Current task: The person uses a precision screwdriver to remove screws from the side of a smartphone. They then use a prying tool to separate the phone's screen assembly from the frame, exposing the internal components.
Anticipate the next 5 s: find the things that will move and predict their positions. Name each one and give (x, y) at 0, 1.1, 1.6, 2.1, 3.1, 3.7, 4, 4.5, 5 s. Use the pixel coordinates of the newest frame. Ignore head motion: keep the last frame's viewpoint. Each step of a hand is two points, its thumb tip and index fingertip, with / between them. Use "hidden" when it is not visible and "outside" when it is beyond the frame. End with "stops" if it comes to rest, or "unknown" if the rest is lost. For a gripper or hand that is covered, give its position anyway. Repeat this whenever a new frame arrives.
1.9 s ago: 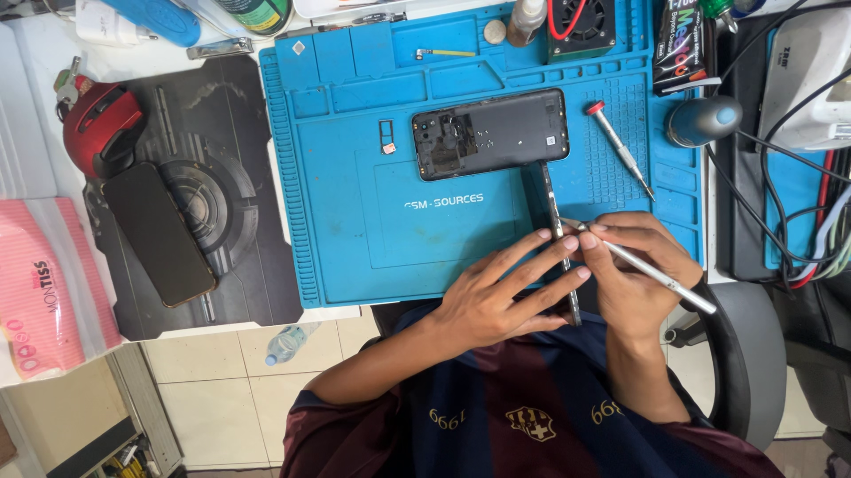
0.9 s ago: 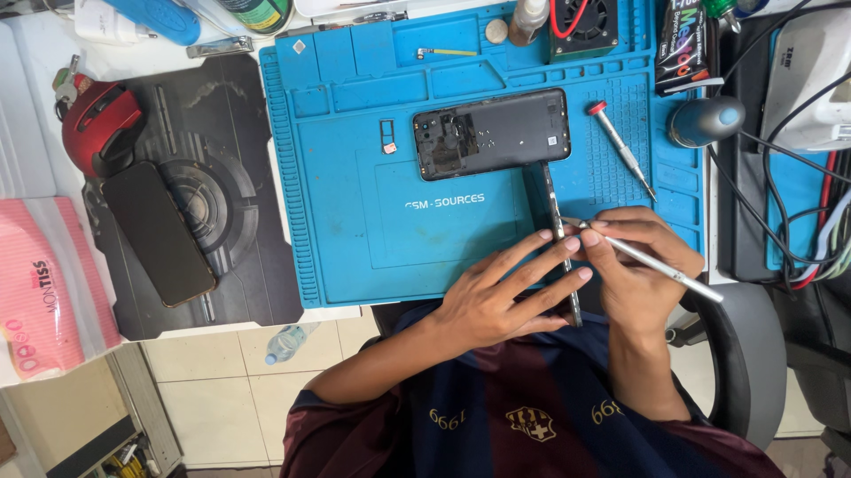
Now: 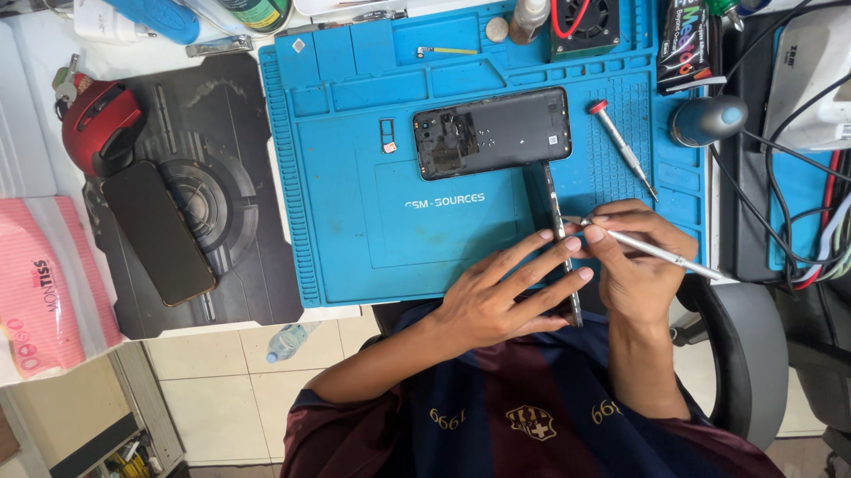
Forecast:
silver precision knife: (645, 247) (642, 251) (639, 257) (640, 258) (641, 250) (631, 238) (669, 239) (656, 233) (653, 234)
right hand: (591, 228)/(599, 222) (585, 228)/(598, 222) (581, 228)/(594, 222) (580, 228)/(595, 223) (583, 225)/(594, 223) (575, 208)/(584, 186) (606, 227)/(598, 206) (600, 220)/(603, 206) (598, 221)/(601, 207)

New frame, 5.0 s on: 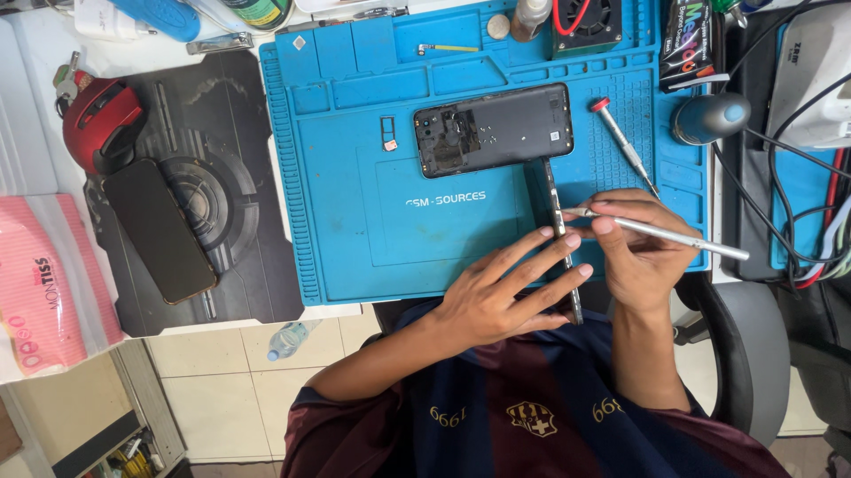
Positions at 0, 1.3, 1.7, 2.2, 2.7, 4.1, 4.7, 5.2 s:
left hand: (567, 315)/(588, 269) (523, 230)/(548, 204) stops

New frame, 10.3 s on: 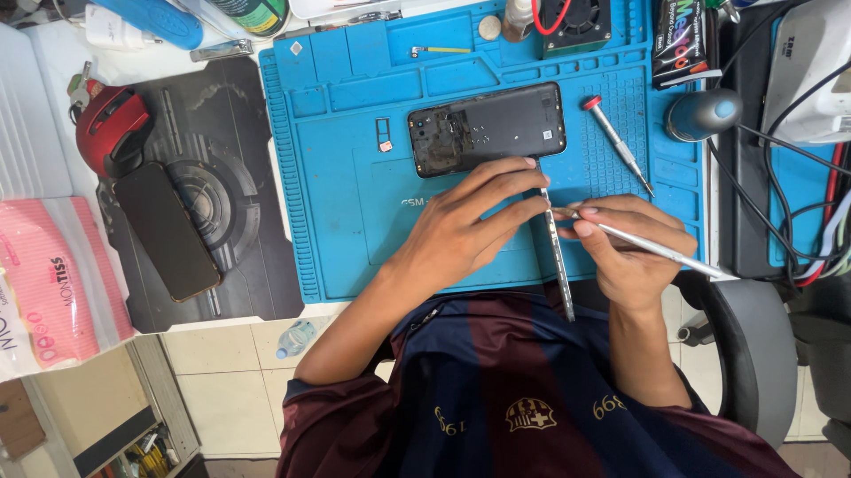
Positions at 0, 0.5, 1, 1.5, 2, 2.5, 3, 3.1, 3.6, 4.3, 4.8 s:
left hand: (525, 220)/(543, 202) (538, 218)/(536, 202) (545, 218)/(541, 204) (524, 213)/(549, 194) (524, 213)/(539, 199) (536, 198)/(540, 196) (548, 215)/(545, 202) (550, 214)/(544, 201) (537, 200)/(537, 195) (547, 218)/(539, 206) (545, 212)/(537, 204)

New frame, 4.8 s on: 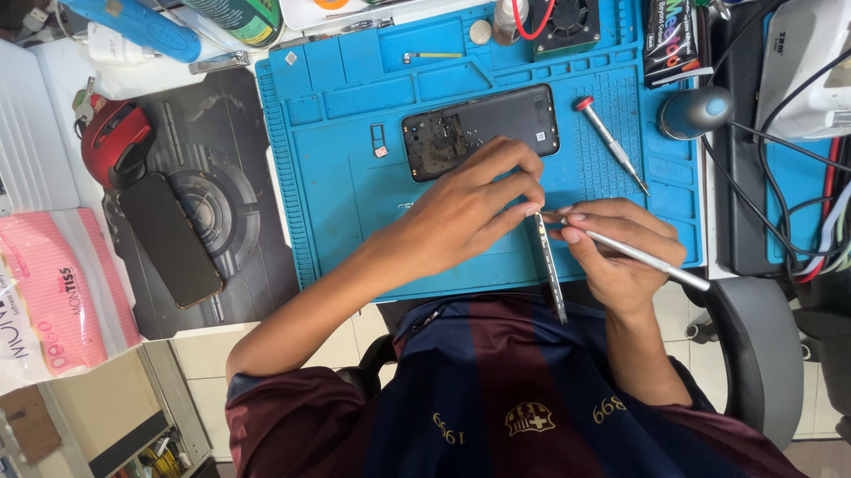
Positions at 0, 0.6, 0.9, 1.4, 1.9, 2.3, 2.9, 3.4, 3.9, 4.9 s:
silver precision knife: (628, 251) (633, 247) (662, 241) (600, 248) (605, 251) (605, 248) (606, 248) (599, 252) (631, 245) (630, 240)
left hand: (537, 214)/(528, 207) (534, 201)/(538, 196) (540, 206)/(542, 198) (475, 207)/(470, 203) (493, 139)/(489, 133) (507, 130)/(506, 129) (517, 123)/(508, 114) (540, 230)/(531, 152) (537, 206)/(532, 153) (539, 227)/(514, 157)
right hand: (563, 224)/(571, 213) (572, 221)/(575, 212) (622, 213)/(615, 185) (538, 243)/(565, 197) (546, 242)/(570, 199) (546, 243)/(570, 199) (546, 243)/(570, 199) (543, 250)/(562, 204) (609, 214)/(609, 177) (580, 223)/(594, 213)

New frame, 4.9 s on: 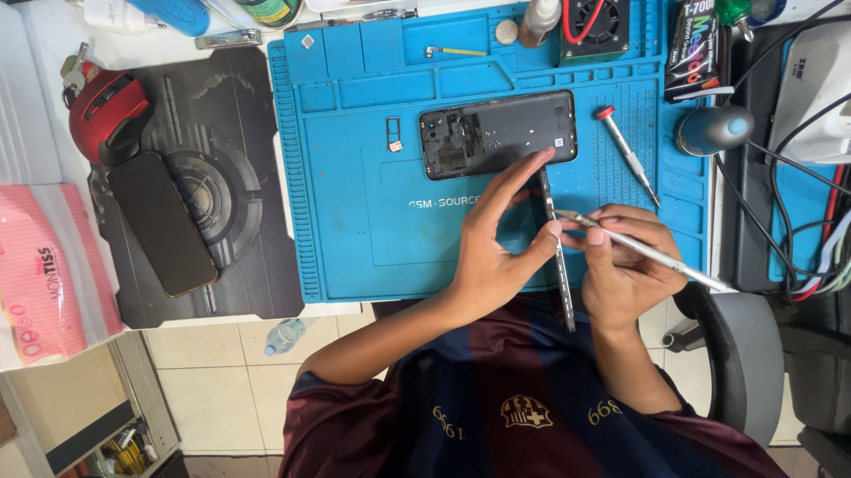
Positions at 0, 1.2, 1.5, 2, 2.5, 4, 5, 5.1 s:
silver precision knife: (642, 248) (640, 263) (640, 263) (642, 262) (641, 264) (637, 276) (648, 249) (647, 246)
right hand: (594, 228)/(607, 220) (591, 231)/(606, 228) (589, 231)/(607, 230) (592, 230)/(610, 229) (590, 232)/(608, 232) (583, 235)/(609, 237) (600, 225)/(610, 220) (600, 225)/(610, 219)

